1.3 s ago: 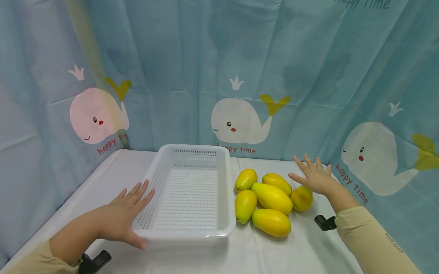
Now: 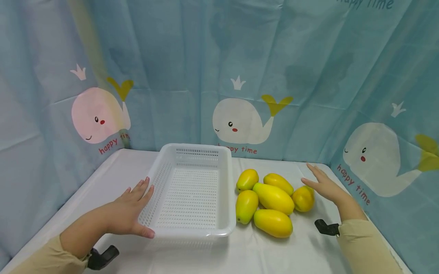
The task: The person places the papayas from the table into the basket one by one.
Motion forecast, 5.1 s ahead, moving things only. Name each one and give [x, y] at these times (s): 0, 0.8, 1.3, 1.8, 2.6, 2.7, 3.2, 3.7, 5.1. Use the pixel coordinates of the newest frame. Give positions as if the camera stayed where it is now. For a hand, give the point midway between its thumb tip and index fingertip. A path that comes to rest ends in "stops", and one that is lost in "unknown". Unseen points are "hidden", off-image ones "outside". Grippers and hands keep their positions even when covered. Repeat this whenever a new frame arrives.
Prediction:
yellow papaya: [303, 199] [303, 201] [305, 204] [309, 209] [311, 209] [311, 208] [313, 203] [313, 192] [253, 158]
right hand: [302, 173] [299, 187] [305, 197] [310, 209] [312, 209] [312, 208] [317, 203] [316, 192] [255, 155]

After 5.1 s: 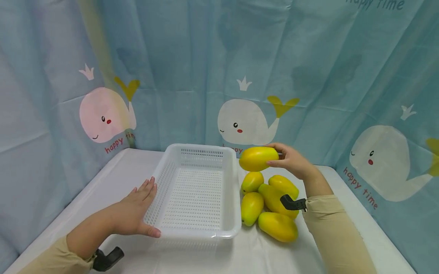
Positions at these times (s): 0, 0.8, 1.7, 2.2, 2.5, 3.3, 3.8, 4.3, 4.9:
yellow papaya: [259, 159] [217, 165] [197, 168] stops
right hand: [261, 157] [217, 161] [204, 163] [205, 164] [213, 162] [257, 158] [278, 170] [290, 179] [288, 183]

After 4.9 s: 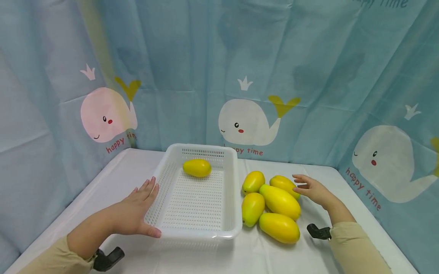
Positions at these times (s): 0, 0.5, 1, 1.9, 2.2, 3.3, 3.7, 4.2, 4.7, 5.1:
yellow papaya: [285, 186] [285, 186] [285, 186] [288, 186] [290, 185] [285, 167] [273, 159] [250, 155] [226, 158] [213, 163]
right hand: [290, 183] [285, 187] [285, 187] [288, 185] [291, 183] [288, 164] [275, 156] [251, 152] [227, 155] [214, 159]

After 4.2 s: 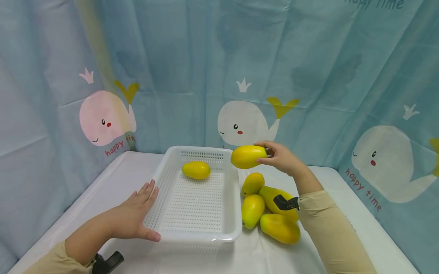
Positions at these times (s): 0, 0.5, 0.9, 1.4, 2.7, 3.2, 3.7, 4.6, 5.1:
yellow papaya: [249, 157] [225, 160] [211, 165] [184, 211] stops
right hand: [251, 154] [226, 156] [213, 161] [210, 163] [268, 169] [283, 188] [284, 199] stops

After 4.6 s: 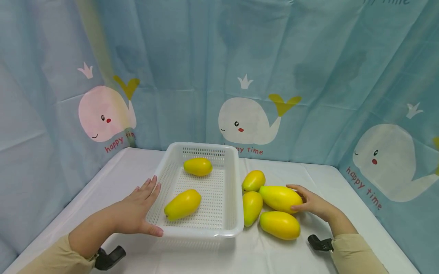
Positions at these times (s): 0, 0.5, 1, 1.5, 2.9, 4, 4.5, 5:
large yellow papaya: [282, 199] [281, 198] [279, 198] [281, 198] [283, 169] [235, 157] [213, 174] [203, 189]
right hand: [286, 198] [285, 197] [283, 197] [285, 196] [289, 169] [238, 155] [219, 160] [223, 162]

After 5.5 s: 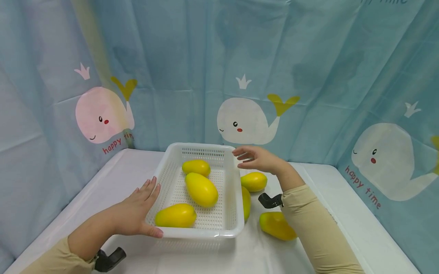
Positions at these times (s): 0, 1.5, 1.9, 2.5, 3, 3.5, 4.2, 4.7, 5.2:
yellow papaya with green tip: [278, 226] [278, 226] [278, 226] [278, 226] [279, 227] [279, 224] [275, 219] [276, 210] [270, 183]
right hand: [231, 161] [280, 189] [279, 203] [278, 216] [278, 222] [278, 223] [276, 216] [277, 207] [272, 182]

